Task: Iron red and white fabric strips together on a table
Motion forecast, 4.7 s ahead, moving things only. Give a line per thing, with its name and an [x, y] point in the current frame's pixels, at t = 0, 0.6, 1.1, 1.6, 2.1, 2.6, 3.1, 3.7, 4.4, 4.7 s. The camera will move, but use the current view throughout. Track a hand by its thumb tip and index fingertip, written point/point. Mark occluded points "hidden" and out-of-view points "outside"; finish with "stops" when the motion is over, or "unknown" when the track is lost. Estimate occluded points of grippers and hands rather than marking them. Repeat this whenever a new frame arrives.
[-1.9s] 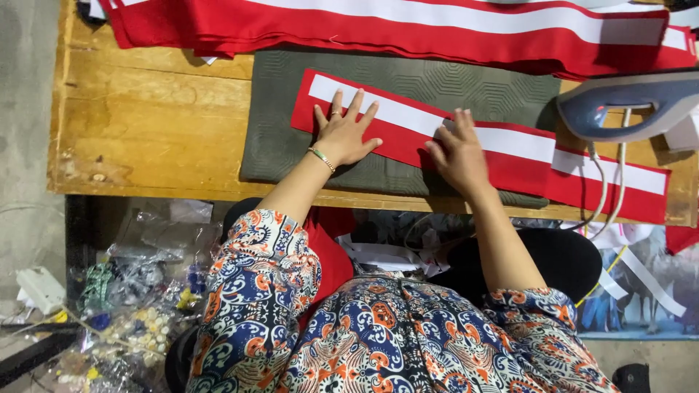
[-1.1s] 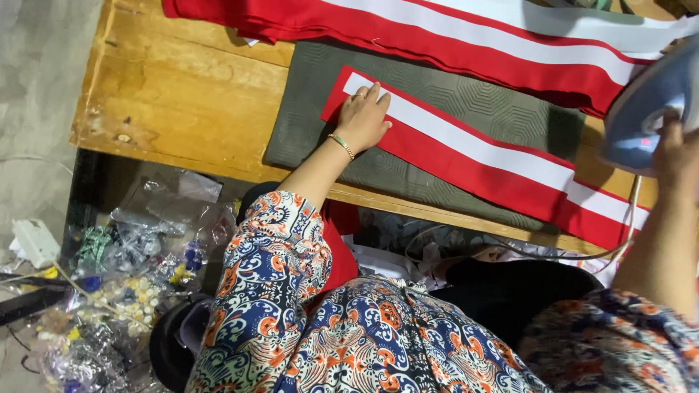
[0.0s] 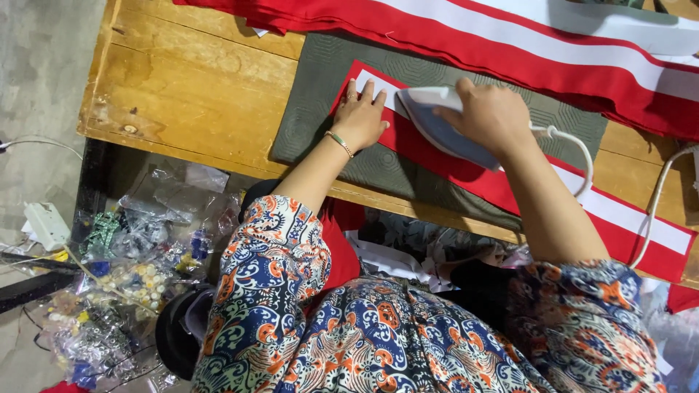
blue and white iron: [450, 127] [446, 124] [408, 107] [484, 149] [390, 100] [446, 134] [456, 140] [401, 109] [480, 150] [412, 111]
left hand: [388, 126]/[381, 95] [373, 113]/[361, 92] [334, 67]/[346, 50] [360, 85]/[345, 66] [337, 66]/[335, 49] [336, 87]/[342, 77] [350, 69]/[344, 51] [343, 54]/[343, 43] [363, 75]/[358, 67] [352, 63]/[349, 56]
right hand: [441, 115]/[469, 102] [434, 113]/[463, 98] [377, 95]/[407, 68] [476, 138]/[511, 119] [359, 81]/[390, 66] [426, 119]/[459, 104] [439, 122]/[476, 107] [372, 98]/[405, 80] [461, 136]/[497, 125] [389, 100]/[423, 84]

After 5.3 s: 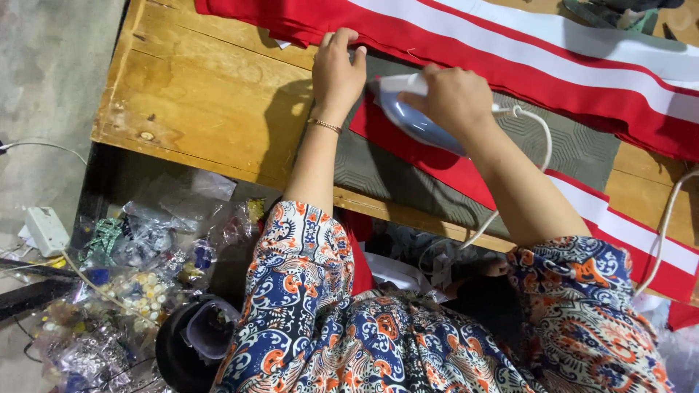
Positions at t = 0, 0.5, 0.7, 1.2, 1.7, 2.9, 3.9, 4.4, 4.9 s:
blue and white iron: [424, 114] [415, 119] [409, 102] [485, 155] [460, 133] [481, 143] [493, 153] [435, 123] [426, 114]
left hand: [360, 49]/[358, 39] [365, 50]/[364, 44] [359, 50]/[360, 40] [371, 84]/[368, 84] [372, 74]/[369, 63] [381, 62]/[380, 51] [381, 64]/[378, 52] [381, 59]/[379, 50] [376, 55]/[377, 47]
right hand: [399, 97]/[428, 82] [388, 105]/[420, 94] [380, 79]/[411, 66] [469, 142]/[504, 129] [443, 114]/[478, 109] [466, 127]/[503, 119] [479, 140]/[519, 132] [417, 110]/[451, 97] [405, 104]/[438, 85]

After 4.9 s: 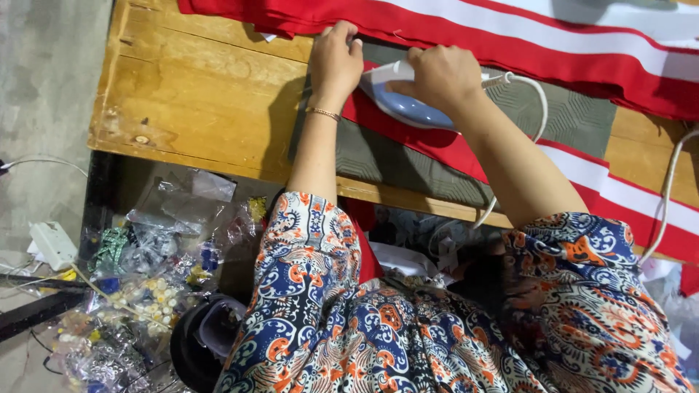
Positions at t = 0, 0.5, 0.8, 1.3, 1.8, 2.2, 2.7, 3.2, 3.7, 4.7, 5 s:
blue and white iron: [411, 96] [482, 122] [450, 110] [407, 97] [457, 109] [413, 90] [460, 112] [487, 126] [416, 102] [491, 126] [489, 125]
left hand: [355, 41]/[356, 33] [358, 42]/[357, 34] [361, 42]/[360, 34] [352, 41]/[352, 34] [362, 42]/[359, 34] [361, 43]/[361, 36] [461, 55]/[454, 61] [371, 96]/[357, 67] [352, 85]/[344, 78] [363, 84]/[361, 81] [357, 87]/[356, 68]
right hand: [388, 87]/[420, 66] [466, 105]/[506, 98] [431, 91]/[468, 86] [384, 92]/[412, 67] [439, 88]/[474, 77] [393, 66]/[426, 54] [434, 88]/[465, 79] [471, 111]/[505, 105] [391, 87]/[419, 75] [471, 115]/[511, 106] [471, 114]/[513, 104]

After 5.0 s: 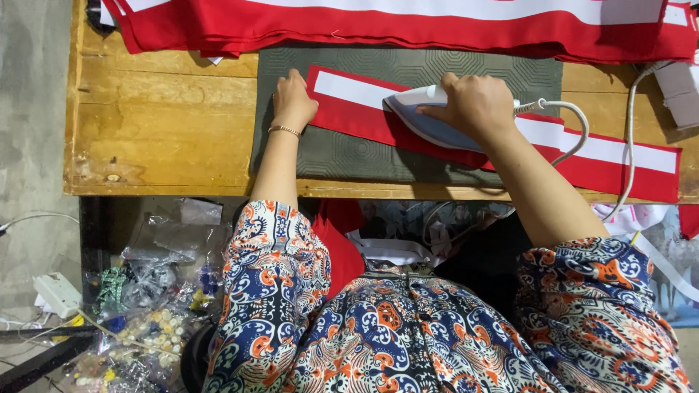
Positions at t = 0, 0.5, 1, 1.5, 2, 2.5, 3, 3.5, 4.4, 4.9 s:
blue and white iron: [439, 118] [431, 116] [376, 103] [346, 96] [433, 109] [359, 86] [399, 98] [356, 88] [442, 73] [387, 107]
red fabric strip with white stripe: [481, 162] [481, 162] [481, 162] [481, 162] [481, 162] [481, 162] [443, 147] [413, 135] [424, 131] [408, 146]
left hand: [309, 104]/[304, 87] [307, 103]/[304, 82] [293, 91]/[292, 94] [285, 84]/[279, 80] [292, 98]/[288, 80] [286, 97]/[289, 91] [307, 98]/[303, 89] [292, 104]/[287, 92] [217, 52]/[212, 52] [247, 62]/[257, 62]
right hand: [420, 111]/[457, 94] [413, 119]/[445, 90] [357, 99]/[386, 74] [323, 90]/[348, 67] [418, 109]/[454, 87] [337, 77]/[368, 57] [380, 87]/[414, 70] [336, 84]/[365, 60] [426, 51]/[477, 38] [366, 96]/[398, 74]

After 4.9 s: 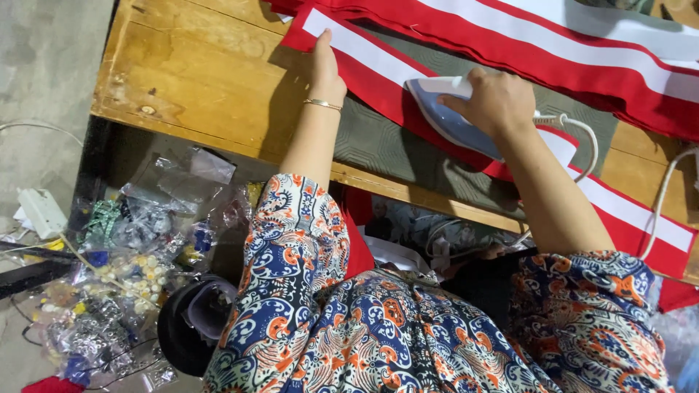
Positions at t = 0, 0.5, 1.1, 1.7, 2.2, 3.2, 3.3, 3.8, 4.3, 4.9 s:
blue and white iron: [457, 116] [407, 86] [394, 60] [466, 116] [408, 81] [384, 75] [377, 68] [378, 68] [462, 111] [373, 49]
red fabric strip with white stripe: [481, 162] [456, 124] [459, 99] [508, 135] [476, 92] [431, 67] [421, 58] [423, 83] [488, 118] [459, 52]
left hand: [328, 29]/[335, 32] [325, 28]/[334, 28] [321, 32]/[316, 37] [327, 34]/[330, 27] [335, 34]/[323, 41] [287, 25]/[302, 26] [284, 25]/[303, 20] [294, 22]/[313, 13] [311, 28]/[304, 20] [299, 24]/[294, 25]
right hand: [441, 99]/[478, 86] [391, 80]/[426, 55] [375, 47]/[409, 31] [451, 106]/[491, 93] [387, 74]/[422, 53] [366, 68]/[399, 48] [361, 60]/[393, 43] [363, 59]/[392, 38] [452, 97]/[485, 85] [353, 32]/[387, 20]

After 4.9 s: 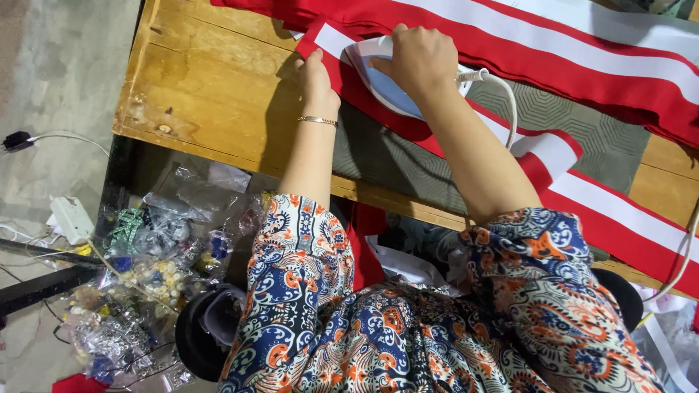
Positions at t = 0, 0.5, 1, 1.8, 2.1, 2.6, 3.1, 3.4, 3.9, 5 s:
blue and white iron: [391, 76] [379, 82] [459, 121] [382, 84] [392, 96] [467, 116] [429, 106] [409, 94] [390, 78] hidden
red fabric strip with white stripe: [481, 129] [484, 128] [501, 174] [491, 137] [497, 137] [502, 174] [477, 160] [465, 157] [490, 136] [493, 150]
left hand: [317, 52]/[312, 51] [310, 49]/[323, 45] [318, 45]/[322, 48] [315, 43]/[331, 44] [319, 38]/[326, 40] [325, 36]/[317, 44] [329, 38]/[318, 44] [324, 36]/[335, 42] [316, 43]/[328, 41] [306, 28]/[304, 39]
right hand: [371, 61]/[406, 48] [355, 75]/[385, 48] [441, 115]/[478, 94] [354, 76]/[395, 54] [373, 87]/[405, 63] [446, 103]/[485, 86] [411, 97]/[452, 76] [390, 87]/[429, 64] [367, 62]/[404, 50] unknown

